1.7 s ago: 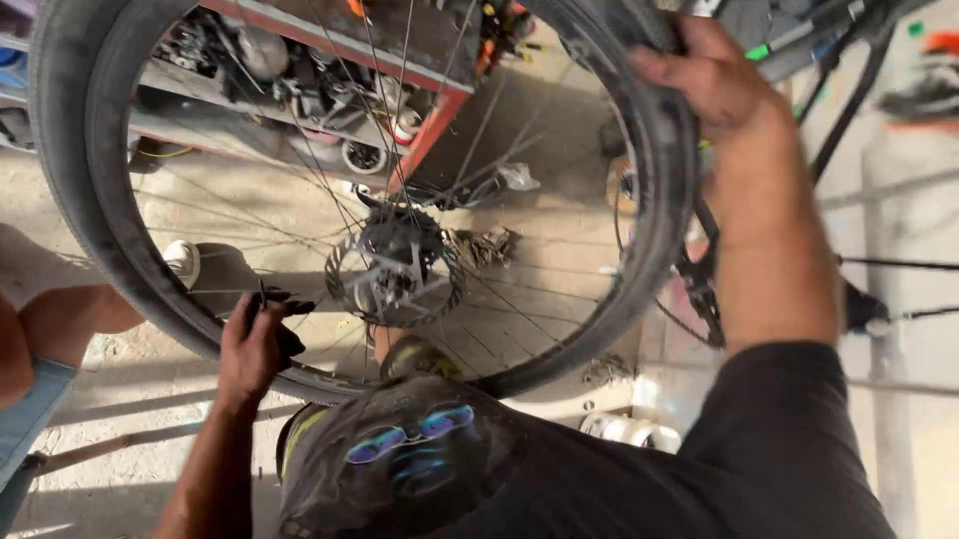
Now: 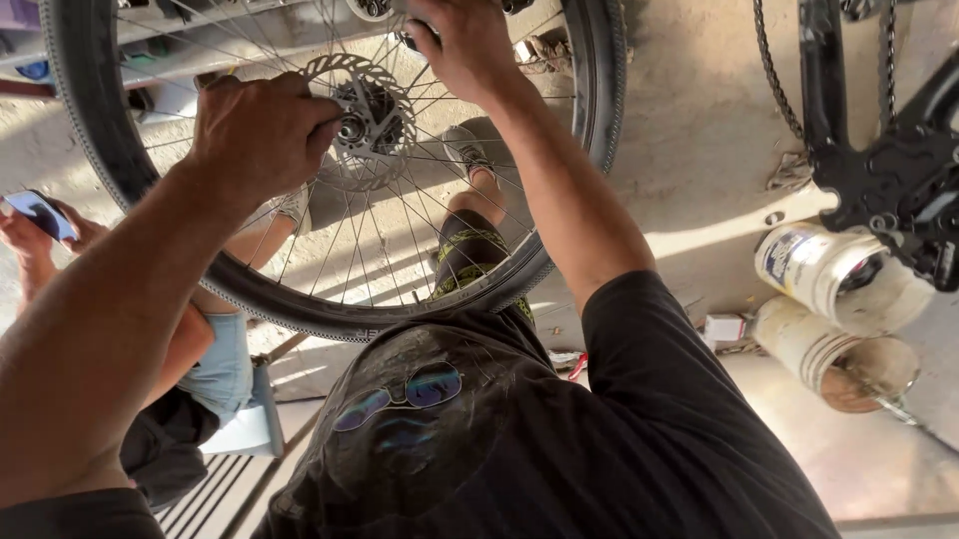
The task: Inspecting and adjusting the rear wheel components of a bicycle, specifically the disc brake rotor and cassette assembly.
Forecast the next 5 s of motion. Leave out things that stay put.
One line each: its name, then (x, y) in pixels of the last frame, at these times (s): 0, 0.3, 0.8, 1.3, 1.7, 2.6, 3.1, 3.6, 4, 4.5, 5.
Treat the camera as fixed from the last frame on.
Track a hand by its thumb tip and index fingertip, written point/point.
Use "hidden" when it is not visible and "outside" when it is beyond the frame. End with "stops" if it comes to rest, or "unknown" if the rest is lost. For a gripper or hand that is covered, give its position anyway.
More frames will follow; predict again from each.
bicycle rear wheel with disc rotor: (348, 112) (355, 112) (363, 110) (364, 115) (368, 106) (356, 116) (362, 124) (370, 127) (367, 131) (307, 147) (322, 141)
red and black folding multi-tool: (324, 129) (332, 126) (350, 125) (368, 125) (363, 114) (369, 112) (360, 96) (353, 81) (343, 91) (328, 105) (351, 87)
left hand: (337, 124)/(337, 120) (340, 123)/(327, 125) (358, 129)/(332, 131) (376, 124)/(344, 101) (383, 113)/(354, 78) (351, 132)/(338, 131) (360, 113)/(346, 97) (352, 96)/(352, 76) (476, 94)/(464, 76) (342, 98)/(330, 142) (338, 94)/(324, 94)

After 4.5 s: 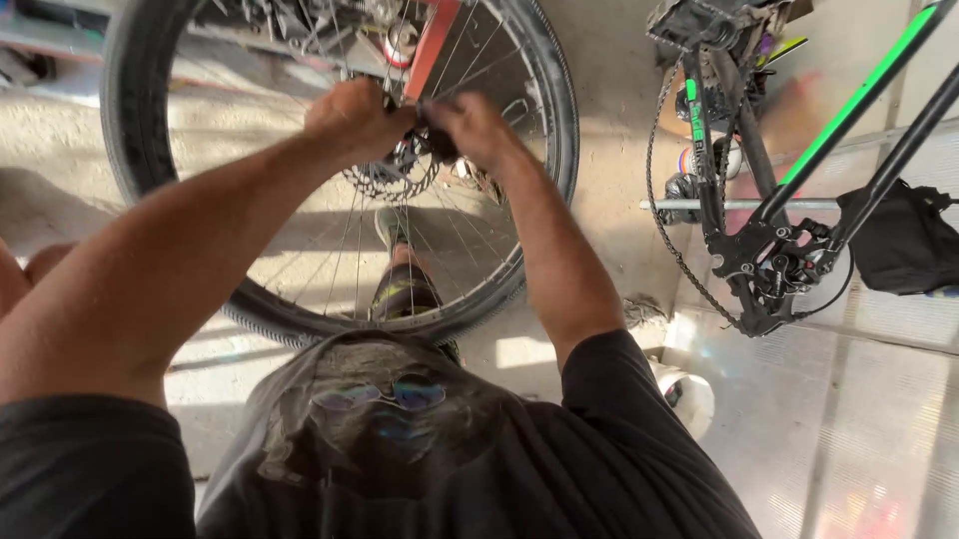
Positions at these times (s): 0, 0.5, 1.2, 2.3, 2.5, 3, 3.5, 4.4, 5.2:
bicycle rear wheel with disc rotor: (367, 135) (367, 140) (370, 140) (373, 184) (376, 172) (374, 176) (377, 181) (371, 185) (380, 145)
red and black folding multi-tool: (402, 111) (414, 108) (304, 111) (261, 306) (289, 294) (258, 301) (254, 313) (248, 325) (256, 287)
left hand: (416, 109)/(386, 138) (404, 108)/(386, 106) (338, 106)/(321, 130) (278, 301)/(292, 301) (306, 292)/(304, 292) (280, 306)/(282, 311) (278, 314)/(271, 322) (270, 325)/(268, 332) (277, 297)/(264, 281)
right hand: (426, 104)/(425, 133) (414, 141)/(407, 120) (400, 133)/(396, 117) (415, 123)/(425, 103) (412, 115)/(409, 103) (397, 117)/(411, 113) (405, 111)/(418, 106) (399, 125)/(397, 105) (397, 115)/(390, 106)

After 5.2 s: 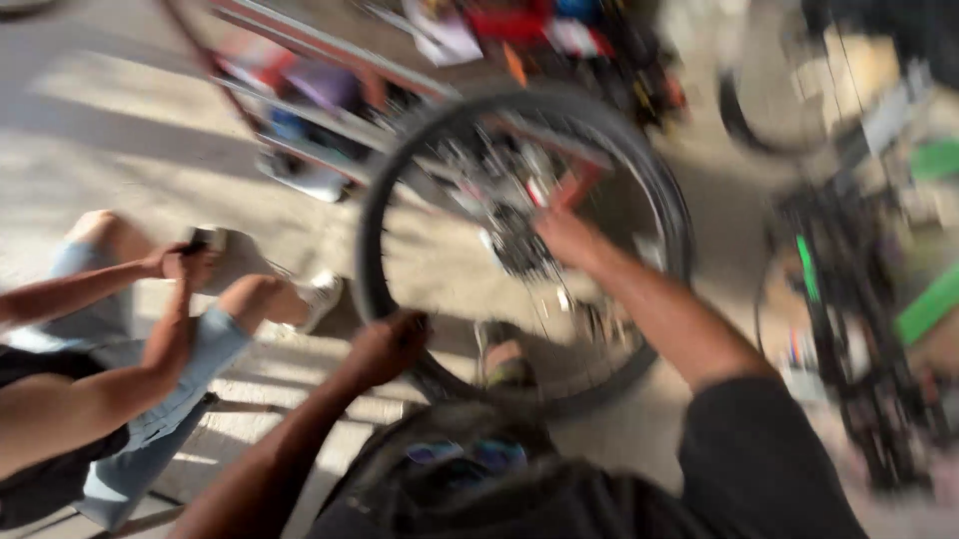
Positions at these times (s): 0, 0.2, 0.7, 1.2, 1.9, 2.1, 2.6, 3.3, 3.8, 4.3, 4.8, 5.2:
bicycle rear wheel with disc rotor: (524, 247) (532, 237) (543, 238) (551, 234) (541, 237) (540, 236) (532, 239) (531, 226) (519, 233) (531, 235) stops
red and black folding multi-tool: (411, 326) (442, 290) (531, 226) (536, 227) (540, 231) (546, 226) (507, 247) (438, 283) (411, 317) (510, 235) (524, 236) (537, 240)
left hand: (423, 338)/(416, 324) (455, 298)/(454, 287) (538, 226)/(525, 226) (533, 222)/(517, 221) (549, 225)/(528, 233) (541, 244)/(542, 220) (547, 235)/(536, 227) (451, 252)/(442, 278) (431, 310)/(427, 327) (519, 248)/(500, 241) (529, 243)/(500, 232) (528, 240)/(509, 230)
right hand: (537, 232)/(533, 224) (548, 238)/(543, 237) (581, 260)/(584, 245) (588, 291)/(595, 279) (540, 236)/(542, 237) (537, 234)/(543, 237) (543, 234)/(543, 242) (552, 230)/(548, 231) (566, 213)/(564, 211) (598, 295)/(600, 307) (583, 320)/(589, 316) (565, 332)/(574, 324)

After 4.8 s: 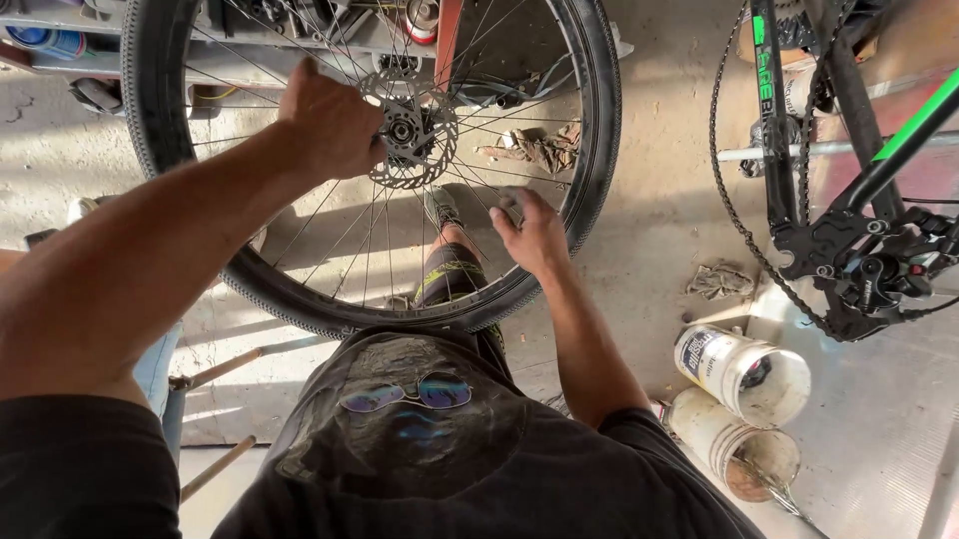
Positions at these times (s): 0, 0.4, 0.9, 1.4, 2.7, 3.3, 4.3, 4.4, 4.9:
red and black folding multi-tool: (378, 138) (395, 140) (415, 143) (402, 140) (390, 121) (357, 135) (386, 141) (384, 136) (371, 132)
left hand: (387, 148)/(345, 144) (377, 149)/(343, 148) (408, 165)/(365, 140) (398, 151)/(368, 151) (365, 154)/(370, 123) (364, 130)/(349, 137) (389, 162)/(361, 140) (379, 156)/(358, 138) (366, 145)/(370, 125)
right hand: (494, 212)/(503, 202) (480, 230)/(492, 212) (479, 231)/(495, 211) (476, 233)/(492, 214) (380, 125)/(387, 124) (388, 130)/(389, 127) (386, 129)/(394, 139) (383, 123)/(391, 133) (381, 120)/(387, 137)

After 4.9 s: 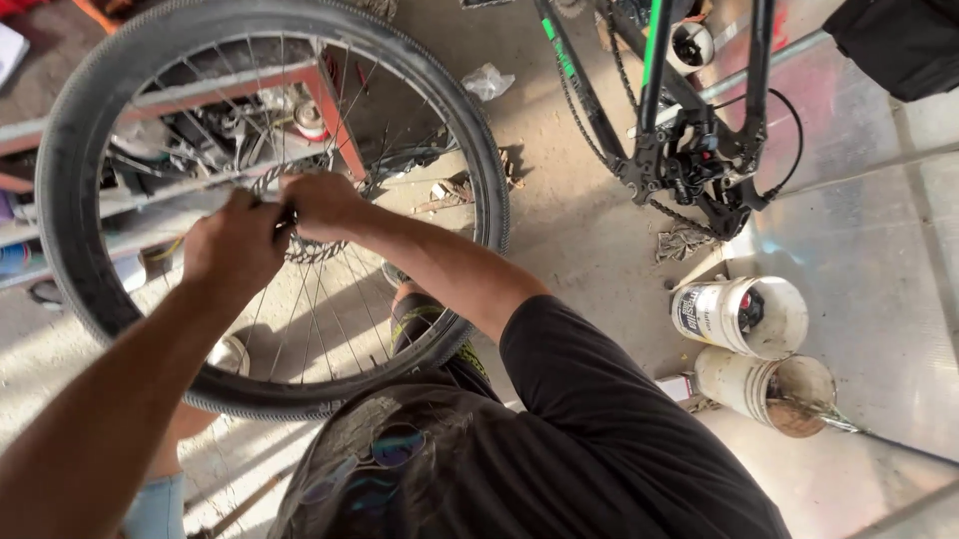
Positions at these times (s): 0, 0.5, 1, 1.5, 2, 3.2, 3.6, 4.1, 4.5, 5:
bicycle rear wheel with disc rotor: (285, 210) (286, 212) (282, 214) (277, 210) (263, 212) (281, 212) (280, 217) (306, 238) (307, 240) (251, 249)
red and black folding multi-tool: (282, 225) (289, 221) (301, 223) (285, 225) (267, 228) (252, 303) (263, 413) outside outside (222, 415)
left hand: (282, 237)/(279, 219) (288, 213)/(263, 238) (285, 243)/(274, 234) (283, 230)/(279, 192) (281, 214)/(281, 234) (275, 313)/(277, 308) (279, 407)/(285, 389) outside outside (194, 396)/(233, 393)
right hand: (290, 212)/(301, 225) (294, 221)/(297, 229) (303, 223)/(295, 222) (299, 223)/(277, 185) (290, 214)/(288, 211) (306, 213)/(306, 208) (288, 215)/(299, 222) (297, 202)/(309, 195) (291, 206)/(308, 196) (292, 203)/(295, 192)

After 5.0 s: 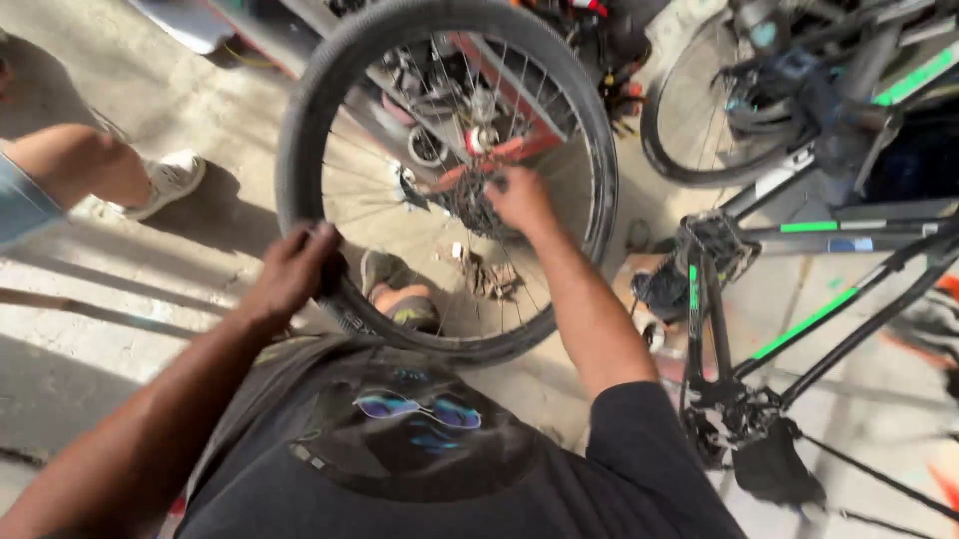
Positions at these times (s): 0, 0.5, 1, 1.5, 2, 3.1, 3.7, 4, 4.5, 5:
bicycle rear wheel with disc rotor: (457, 187) (476, 192) (485, 198) (495, 193) (491, 196) (474, 194) (473, 193) (466, 192) (468, 191) (477, 194)
red and black folding multi-tool: (324, 255) (439, 217) (478, 201) (507, 163) (451, 193) hidden hidden hidden hidden hidden
left hand: (335, 225)/(340, 249) (450, 224)/(432, 225) (483, 204)/(465, 199) (493, 192)/(488, 197) (478, 201)/(460, 204) (474, 206)/(468, 203) (468, 209)/(481, 198) (471, 186)/(469, 184) (474, 204)/(477, 205) (502, 212)/(493, 204)
right hand: (487, 188)/(490, 183) (515, 273)/(516, 275) (513, 311)/(513, 317) (517, 308)/(513, 307) (518, 271)/(525, 271) (479, 204)/(480, 203) (478, 202)/(484, 207) (479, 203)/(481, 203) (485, 202)/(481, 201) (487, 207)/(495, 194)

